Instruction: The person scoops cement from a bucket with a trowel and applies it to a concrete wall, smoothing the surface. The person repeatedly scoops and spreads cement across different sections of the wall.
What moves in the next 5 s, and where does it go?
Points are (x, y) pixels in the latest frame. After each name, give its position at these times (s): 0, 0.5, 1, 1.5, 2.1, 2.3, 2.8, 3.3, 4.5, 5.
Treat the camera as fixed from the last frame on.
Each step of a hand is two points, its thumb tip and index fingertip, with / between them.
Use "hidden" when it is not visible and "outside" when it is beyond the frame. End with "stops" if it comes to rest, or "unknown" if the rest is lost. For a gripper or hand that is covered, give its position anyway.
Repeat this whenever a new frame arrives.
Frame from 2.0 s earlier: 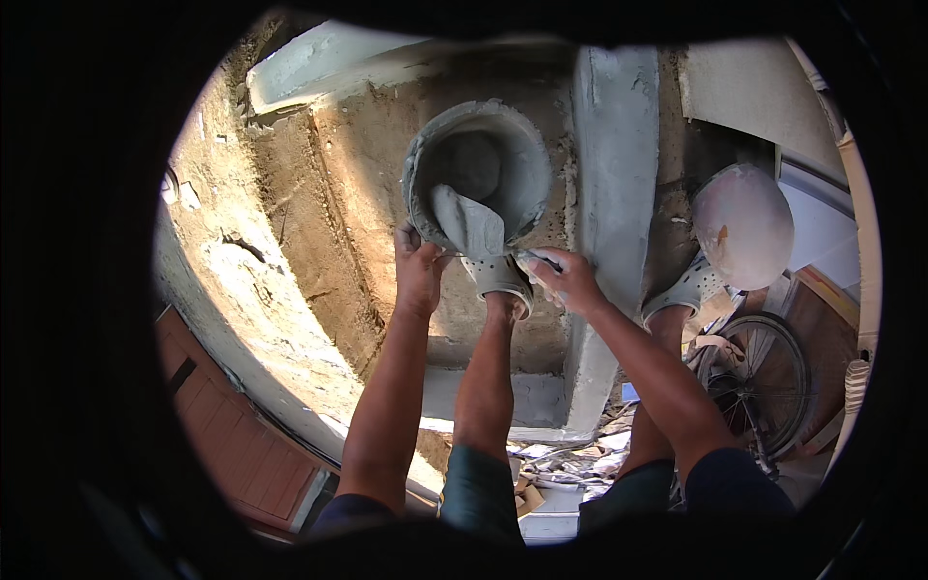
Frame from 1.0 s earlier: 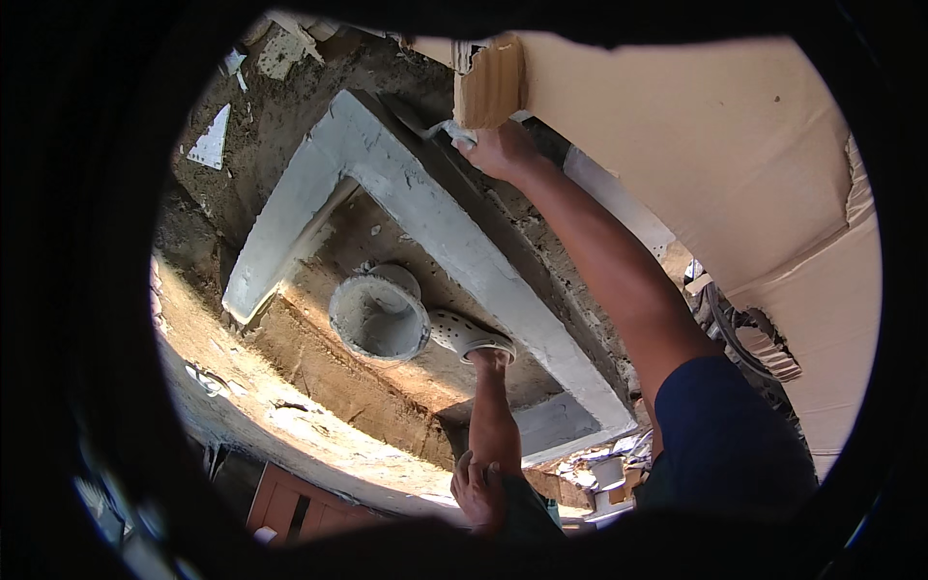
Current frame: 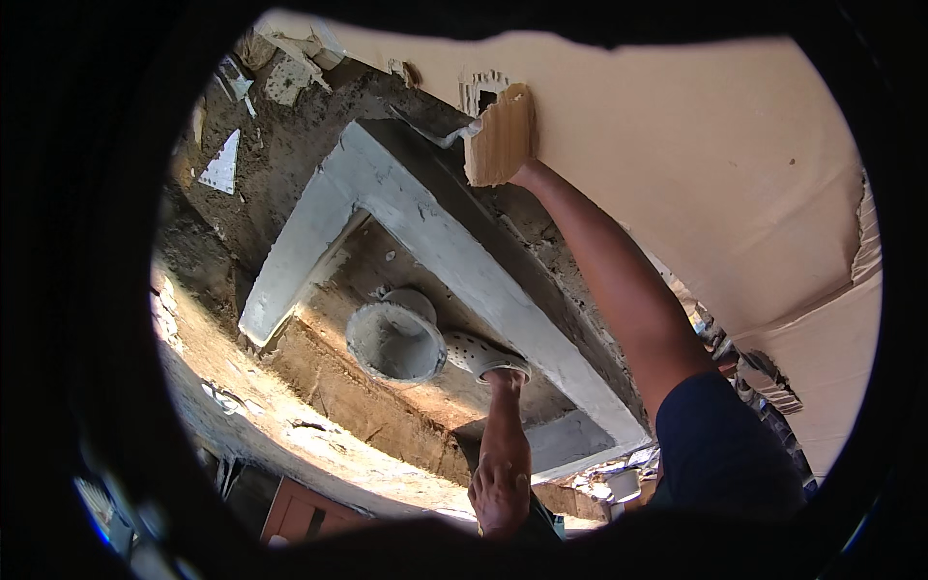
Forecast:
pointed metal trowel: (436, 138) (498, 209) (552, 278) (418, 141) (431, 137) (419, 138) (423, 139) (528, 246) (490, 190) (467, 193)
left hand: (524, 477)/(505, 462) (525, 476)/(510, 465) (527, 477)/(512, 464) (535, 481)/(522, 469) (532, 484)/(518, 472) (532, 483)/(518, 471) (535, 481)/(521, 469) (537, 484)/(526, 472) stops
right hand: (476, 146)/(475, 139) (523, 220)/(518, 200) (579, 302)/(578, 280) (448, 131)/(453, 132) (456, 145)/(461, 128) (444, 146)/(446, 126) (465, 161)/(467, 144) (556, 263)/(550, 242) (526, 211)/(527, 194) (494, 206)/(493, 186)

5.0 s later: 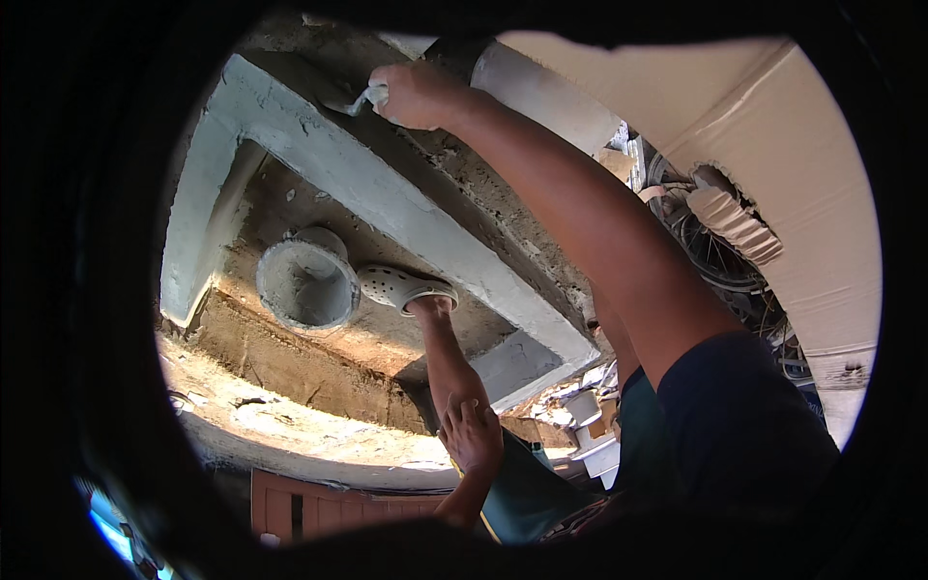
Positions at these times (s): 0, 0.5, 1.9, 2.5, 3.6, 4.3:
cement-coated bucket: (309, 281) (309, 281) (318, 271) (325, 401) outside hidden
pointed metal trowel: (352, 101) (554, 278) (302, 69) (466, 276) hidden hidden
left hand: (488, 413)/(473, 404) (484, 403)/(466, 398) (349, 309)/(354, 307) (359, 409)/(356, 403) outside unknown
right hand: (382, 110)/(380, 92) (551, 270)/(553, 258) (343, 99)/(346, 58) (506, 323)/(511, 287) unknown

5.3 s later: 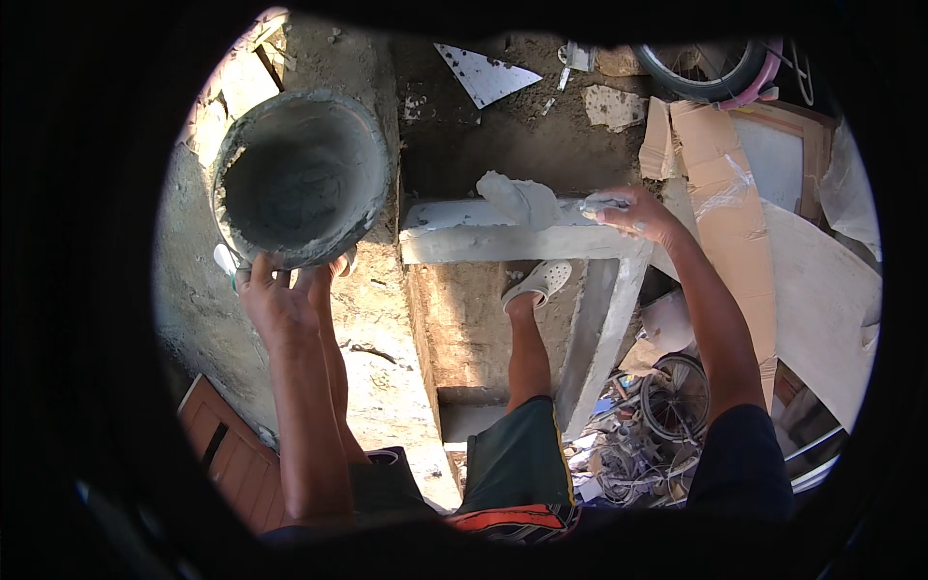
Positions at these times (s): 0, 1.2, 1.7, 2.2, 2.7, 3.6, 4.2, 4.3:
cement-coated bucket: (302, 177) (273, 192) (269, 210) (262, 180) (269, 198) (271, 214) (297, 198) (297, 197)
pointed metal trowel: (548, 207) (445, 207) (430, 207) (447, 213) (495, 208) (470, 200) (534, 209) (539, 207)
left hand: (265, 249)/(266, 249) (223, 264)/(239, 263) (224, 275)/(234, 272) (227, 254)/(239, 251) (235, 260)/(251, 261) (236, 275)/(250, 269) (241, 262)/(262, 258) (241, 262)/(263, 258)
right hand: (599, 217)/(595, 203) (479, 206)/(474, 193) (457, 204)/(448, 197) (487, 221)/(475, 203) (527, 207)/(517, 201) (488, 197)/(476, 188) (556, 207)/(547, 194) (560, 207)/(552, 195)

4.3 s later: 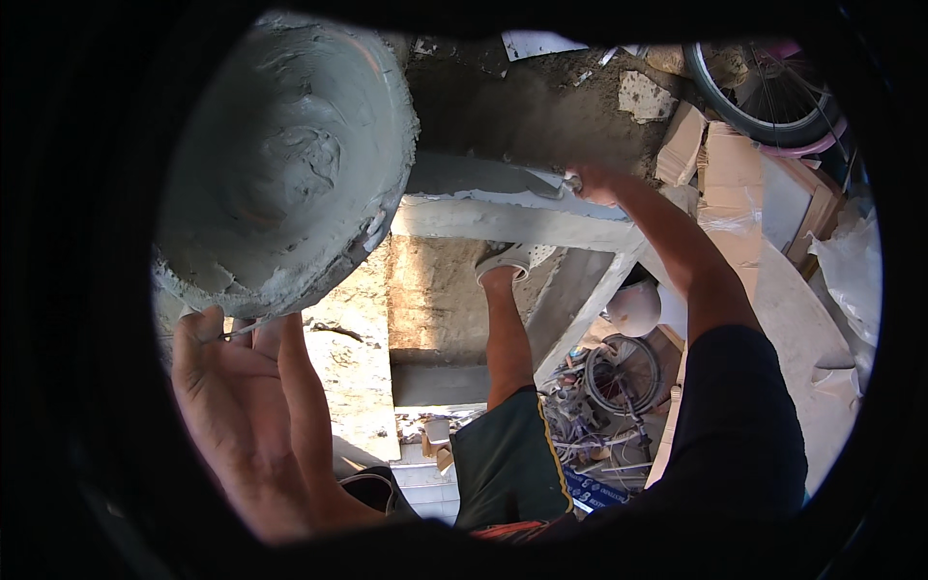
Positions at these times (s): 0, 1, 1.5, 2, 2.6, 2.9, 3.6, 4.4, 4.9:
cement-coated bucket: (284, 167) (243, 187) (244, 183) (235, 189) (242, 194) (250, 180) (255, 190) (332, 154) (352, 144)
pointed metal trowel: (548, 181) (472, 190) (522, 188) (443, 161) (501, 190) (551, 189) (498, 191) (428, 222) (483, 243)
left hand: (198, 306)/(225, 273) (208, 297)/(212, 281) (206, 288)/(209, 268) (205, 290)/(208, 273) (214, 290)/(215, 272) (223, 282)/(223, 267) (231, 280)/(230, 267) (255, 273)/(267, 262) (259, 266)/(274, 258)
right hand: (574, 188)/(565, 171) (500, 200)/(489, 180) (553, 202)/(548, 184) (454, 170)/(457, 170) (539, 205)/(532, 190) (577, 203)/(577, 195) (525, 203)/(521, 186) (424, 271)/(441, 251) (489, 293)/(502, 270)

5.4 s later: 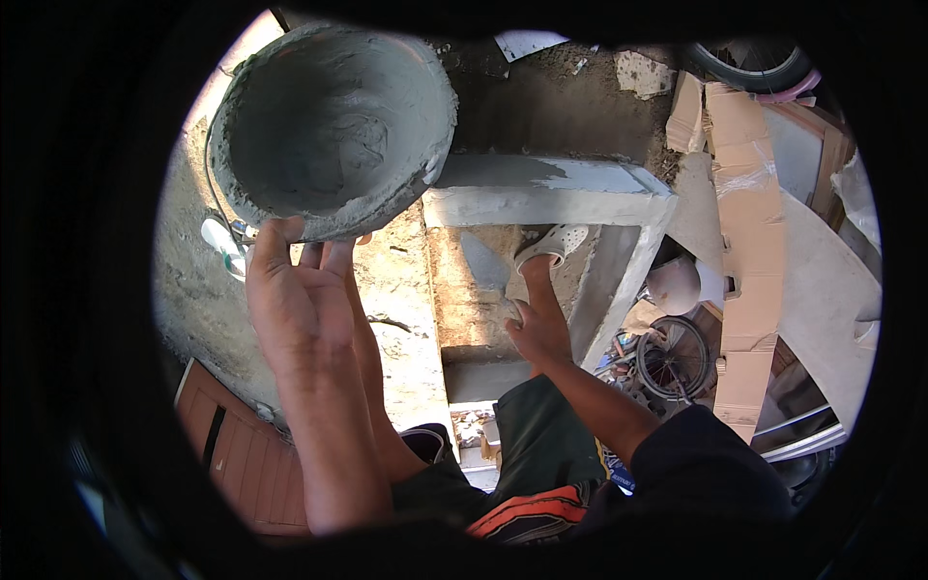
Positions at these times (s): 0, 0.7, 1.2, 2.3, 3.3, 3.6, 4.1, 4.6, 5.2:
cement-coated bucket: (332, 130) (440, 61) (470, 57) (380, 129) (382, 141) (378, 142) (402, 167) (402, 152) (383, 139)
pointed metal trowel: (493, 278) (542, 99) (506, 170) (555, 162) (577, 169) (523, 159) (615, 165) (560, 171) (543, 176)
left hand: (290, 217)/(289, 216) (361, 184)/(331, 134) (401, 152)/(372, 124) (304, 207)/(303, 194) (304, 239)/(303, 227) (311, 240)/(311, 226) (333, 229)/(334, 216) (328, 224)/(334, 207) (305, 237)/(312, 218)
right hand: (507, 320)/(515, 297) (581, 136)/(560, 87) (576, 204)/(539, 183) (577, 162)/(580, 164) (593, 167)/(589, 165) (557, 157)/(540, 146) (639, 167)/(624, 159) (587, 165)/(580, 160) (565, 186)/(558, 171)

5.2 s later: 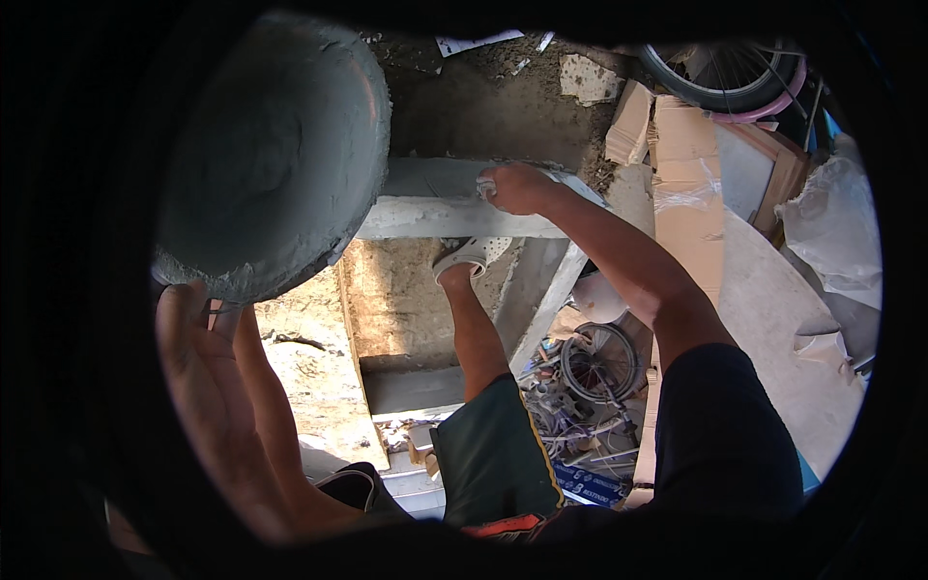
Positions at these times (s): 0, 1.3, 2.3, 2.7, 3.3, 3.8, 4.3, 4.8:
cement-coated bucket: (270, 157) (242, 173) (265, 174) (276, 176) (371, 165) (373, 158) (360, 161) (317, 150)
pointed metal trowel: (467, 186) (435, 181) (465, 196) (478, 202) (548, 223) (521, 262) (567, 194) (538, 193)
left hand: (179, 294)/(187, 266) (189, 266)/(186, 244) (210, 261)/(204, 243) (220, 278)/(213, 260) (283, 261)/(277, 248) (291, 253)/(281, 234) (275, 261)/(275, 241) (245, 252)/(238, 230)
right hand: (491, 197)/(485, 179) (463, 189)/(455, 173) (419, 177)/(426, 177) (490, 240)/(499, 219) (532, 258)/(542, 255) (525, 297)/(534, 287) (581, 194)/(590, 202) (552, 195)/(556, 205)

